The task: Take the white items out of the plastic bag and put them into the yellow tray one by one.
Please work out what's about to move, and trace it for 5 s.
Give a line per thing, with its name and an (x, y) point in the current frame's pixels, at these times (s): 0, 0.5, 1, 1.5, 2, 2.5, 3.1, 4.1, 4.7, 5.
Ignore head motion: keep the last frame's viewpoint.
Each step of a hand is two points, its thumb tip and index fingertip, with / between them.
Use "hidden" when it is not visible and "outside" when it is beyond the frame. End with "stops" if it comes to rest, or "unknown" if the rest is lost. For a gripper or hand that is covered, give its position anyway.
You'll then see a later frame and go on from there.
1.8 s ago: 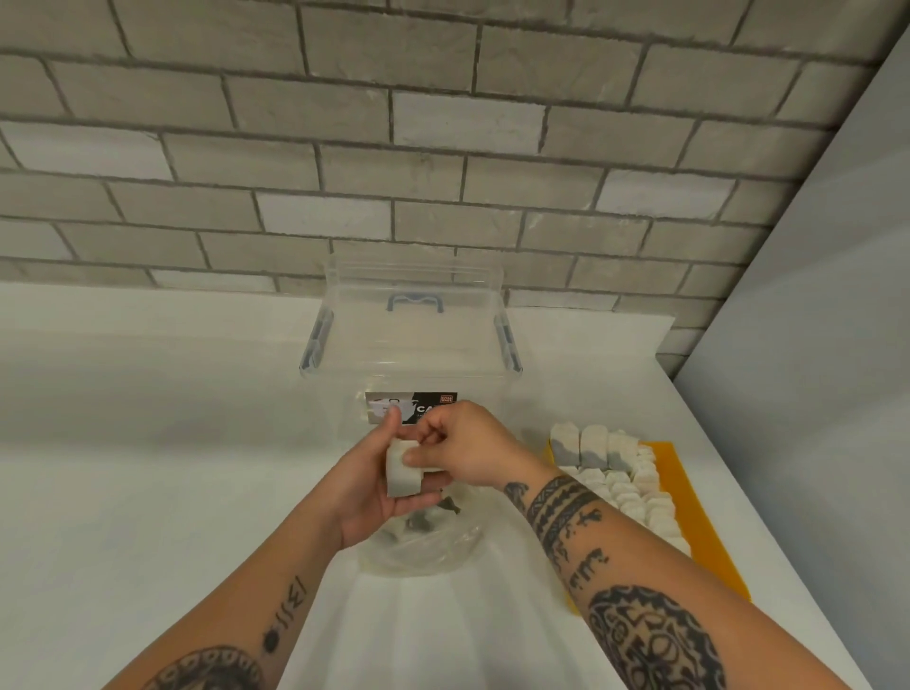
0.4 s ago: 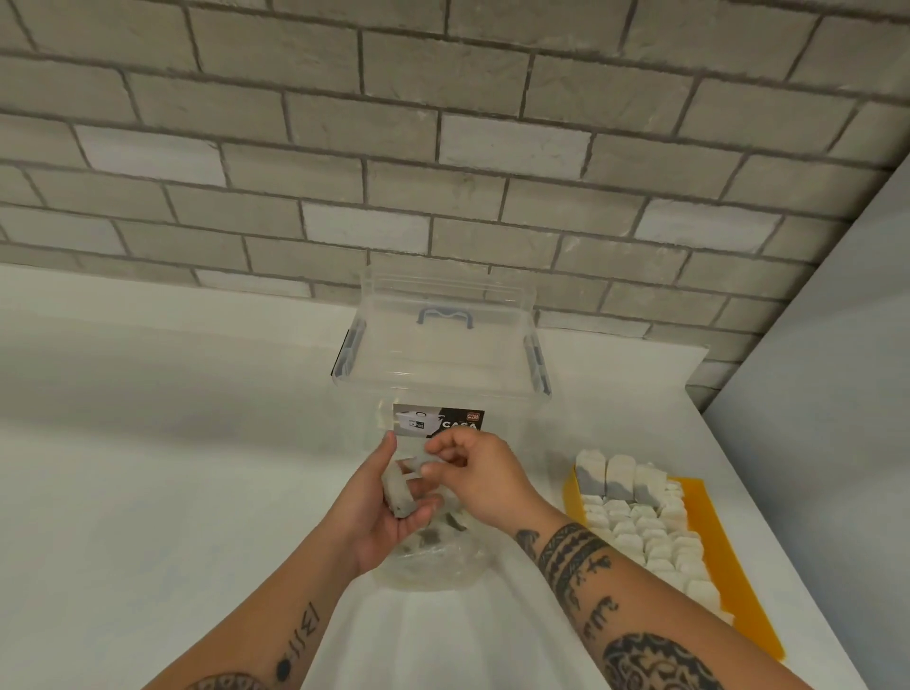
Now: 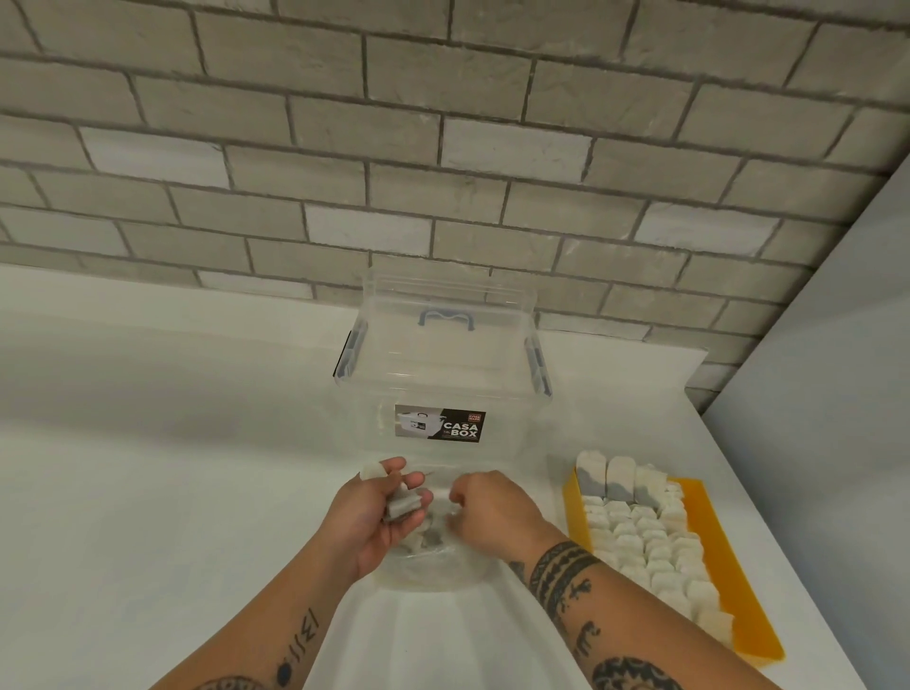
bunch of white tea bags: (398, 497) (398, 499) (456, 483) (528, 472) (607, 477) (664, 449) (618, 483) (598, 481) (588, 479) (575, 479)
white tea bag: hidden (478, 492) (490, 473) (563, 454) (654, 457) (715, 422) (688, 492) (683, 496) hidden hidden
left hand: (402, 479)/(407, 467) (400, 467)/(407, 461) (490, 442)/(498, 450) (554, 461)/(562, 451) (643, 463)/(635, 453) (692, 430)/(685, 429) (637, 473)/(633, 475) (611, 473)/(607, 467) (614, 478)/(601, 472) (608, 485)/(593, 474)
right hand: (450, 515)/(453, 503) (457, 458)/(457, 457) (470, 435)/(482, 439) (564, 442)/(559, 439) (649, 430)/(639, 431) (695, 427)/(703, 434) (681, 494)/(689, 492) (690, 471)/(697, 461) (614, 485)/(620, 482) (610, 486)/(612, 488)

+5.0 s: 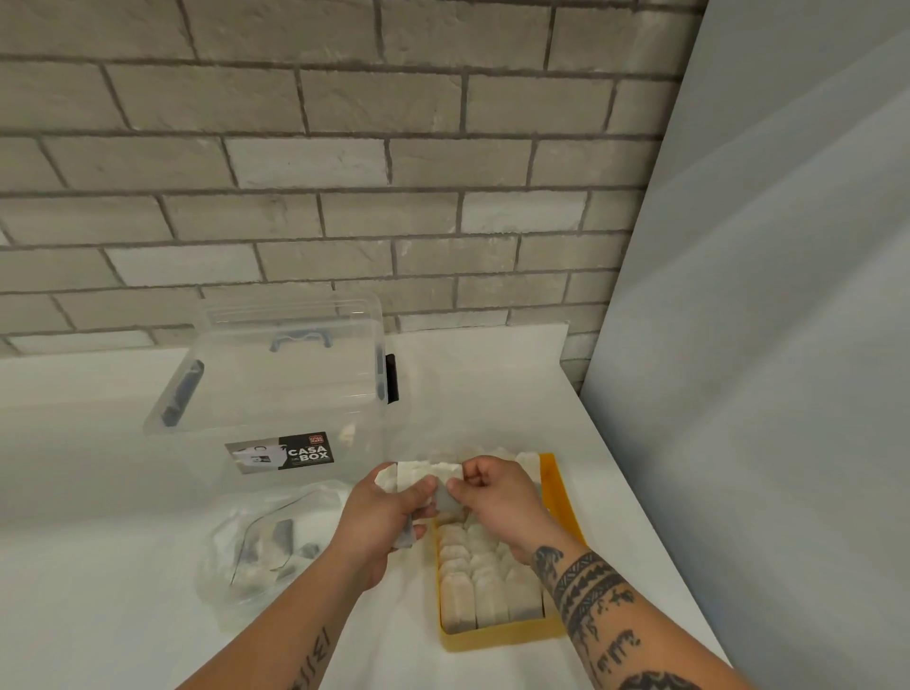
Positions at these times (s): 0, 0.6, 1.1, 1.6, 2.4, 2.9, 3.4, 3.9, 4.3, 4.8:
bunch of white tea bags: (407, 482) (404, 488) (405, 488) (398, 476) (462, 471) (465, 464) (465, 464) (462, 466) (462, 464) (449, 448)
left hand: (438, 481)/(426, 473) (431, 488)/(425, 484) (430, 492)/(425, 483) (422, 478)/(418, 477) (476, 478)/(477, 472) (480, 474)/(482, 469) (477, 471)/(479, 465) (476, 473)/(481, 470) (477, 469)/(480, 465) (476, 442)/(476, 447)
right hand: (446, 481)/(450, 482) (447, 475)/(454, 474) (446, 477)/(458, 477) (456, 461)/(463, 472) (542, 487)/(528, 487) (542, 452)/(529, 453) (529, 453)/(526, 441) (528, 449)/(522, 446) (524, 446)/(521, 428) (473, 456)/(469, 444)

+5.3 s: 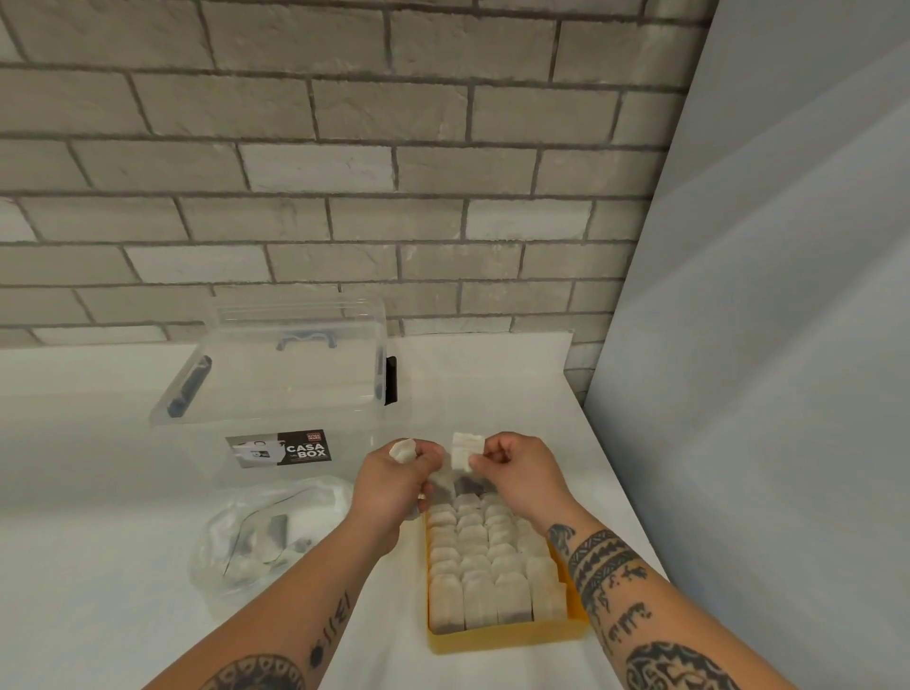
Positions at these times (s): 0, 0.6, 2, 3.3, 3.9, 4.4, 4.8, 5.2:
bunch of white tea bags: (404, 454) (393, 470) (465, 466) (420, 456) (447, 463) (493, 454) (496, 453) (464, 455)
white tea bag: (466, 460) (465, 485) hidden (470, 490) hidden hidden hidden hidden
white tea bag: hidden hidden (483, 473) (494, 490) (500, 481) (501, 485) stops
white tea bag: hidden hidden hidden hidden hidden (513, 453) (528, 454) (530, 491)
left hand: (440, 453)/(441, 456) (422, 473)/(420, 476) (481, 455)/(490, 459) (447, 443)/(448, 452) (446, 456)/(459, 450) (508, 456)/(501, 458) (515, 460)/(505, 450) (485, 464)/(475, 460)
right hand: (469, 458)/(477, 462) (472, 487)/(480, 483) (483, 470)/(495, 479) (503, 480)/(504, 480) (513, 457)/(516, 456) (511, 457)/(516, 458) (531, 448)/(532, 442) (533, 482)/(537, 482)

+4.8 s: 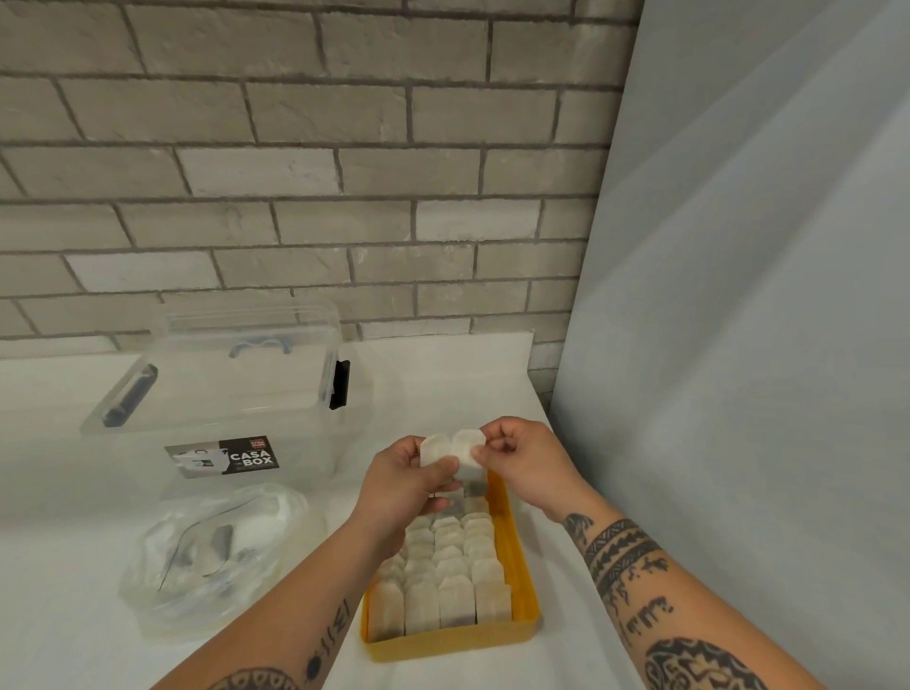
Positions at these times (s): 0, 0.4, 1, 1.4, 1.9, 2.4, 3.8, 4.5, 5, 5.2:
bunch of white tea bags: (437, 454) (408, 457) (402, 460) hidden hidden hidden hidden hidden hidden hidden
white tea bag: (469, 454) (478, 492) (475, 495) hidden hidden hidden hidden hidden hidden hidden
white tea bag: hidden hidden hidden (403, 463) (400, 475) (384, 506) hidden hidden hidden hidden
left hand: (455, 460)/(447, 451) (428, 465)/(419, 461) (394, 455)/(405, 451) (394, 453)/(406, 456) (353, 467)/(359, 458) (369, 507)/(370, 491) (426, 491)/(431, 476) (407, 499)/(409, 500) (397, 488)/(390, 473) (331, 465)/(332, 454)
right hand: (473, 447)/(474, 441) (481, 482)/(483, 482) (486, 481)/(486, 465) (431, 453)/(429, 442) (409, 466)/(412, 465) (397, 492)/(396, 492) (473, 482)/(461, 477) (422, 486)/(428, 476) (412, 474)/(419, 453) (340, 465)/(341, 459)

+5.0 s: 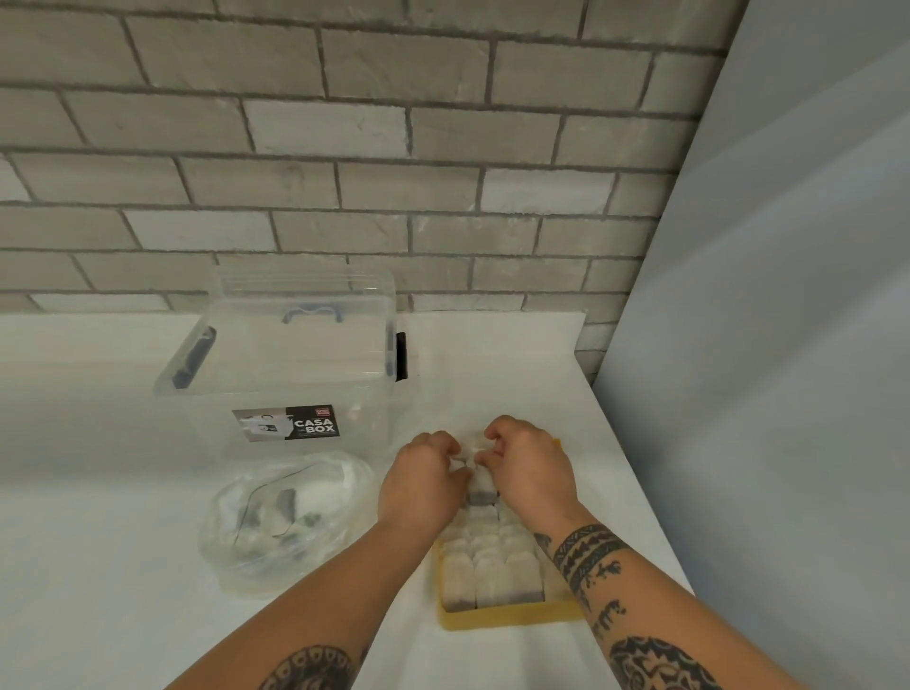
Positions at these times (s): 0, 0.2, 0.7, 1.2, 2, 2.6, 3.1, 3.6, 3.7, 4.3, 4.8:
clear plastic bag: (284, 519) (284, 519) (284, 519) (284, 519) (284, 519) (275, 545) (275, 535) (274, 517) (264, 506) stops
bunch of white tea bags: hidden hidden hidden hidden (240, 543) (256, 528) (285, 510) (318, 435) (328, 428) (346, 450) (425, 464)
left hand: (464, 464)/(456, 448) (402, 438)/(401, 427) (286, 561)/(288, 525) (274, 588)/(292, 516) (230, 455)/(235, 464) (240, 509)/(230, 513) (225, 500)/(240, 495) (229, 456)/(206, 464) (197, 423)/(193, 437) (351, 409)/(365, 422) (431, 404)/(445, 440)
right hand: (481, 451)/(486, 431) (415, 439)/(414, 433) (308, 555)/(327, 515) (290, 564)/(309, 540) (281, 482)/(280, 472) (237, 557)/(279, 502) (290, 517)/(281, 525) (316, 435)/(323, 428) (326, 424)/(336, 417) (336, 436)/(357, 433) (450, 419)/(435, 422)

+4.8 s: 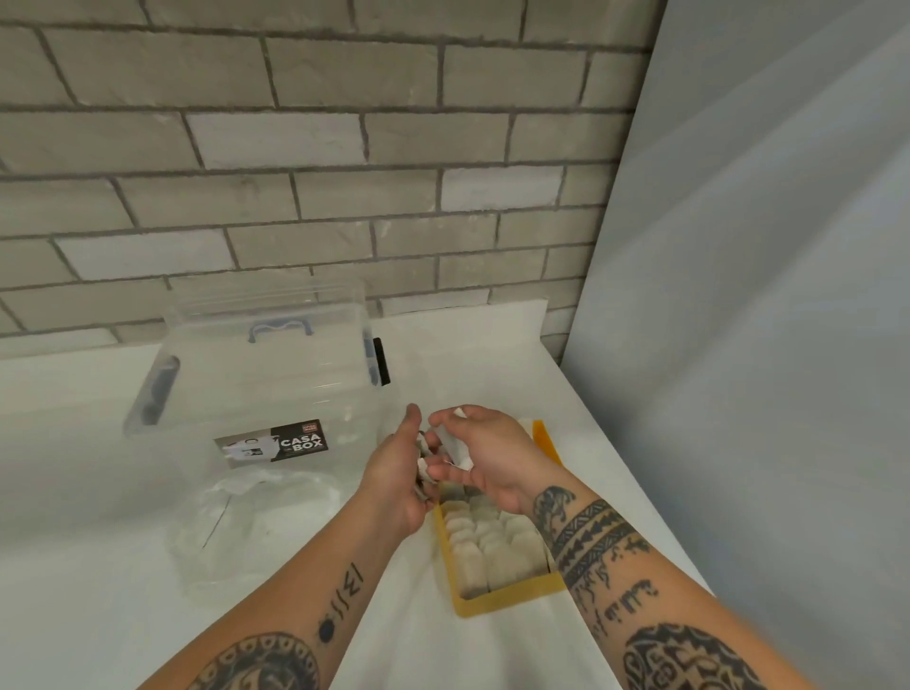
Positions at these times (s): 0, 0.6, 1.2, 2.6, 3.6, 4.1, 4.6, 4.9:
bunch of white tea bags: (425, 462) (444, 458) (450, 465) (464, 476) (451, 461) (439, 481) (452, 477) hidden
white tea bag: (455, 447) (480, 421) (506, 444) hidden hidden hidden hidden hidden
white tea bag: hidden hidden hidden (470, 449) (487, 459) (479, 479) hidden hidden
white tea bag: hidden hidden hidden hidden hidden hidden (462, 459) (476, 440)
left hand: (421, 405)/(440, 437) (467, 424)/(469, 437) (461, 426)/(466, 436) (448, 402)/(465, 446) (476, 446)/(476, 452) (424, 424)/(439, 455) (439, 406)/(449, 447) (460, 419)/(466, 434)
right hand: (443, 416)/(428, 421) (473, 426)/(472, 405) (507, 435)/(513, 429) (471, 446)/(475, 459) (484, 447)/(484, 446) (480, 468)/(484, 458) (460, 454)/(463, 463) (475, 445)/(478, 447)

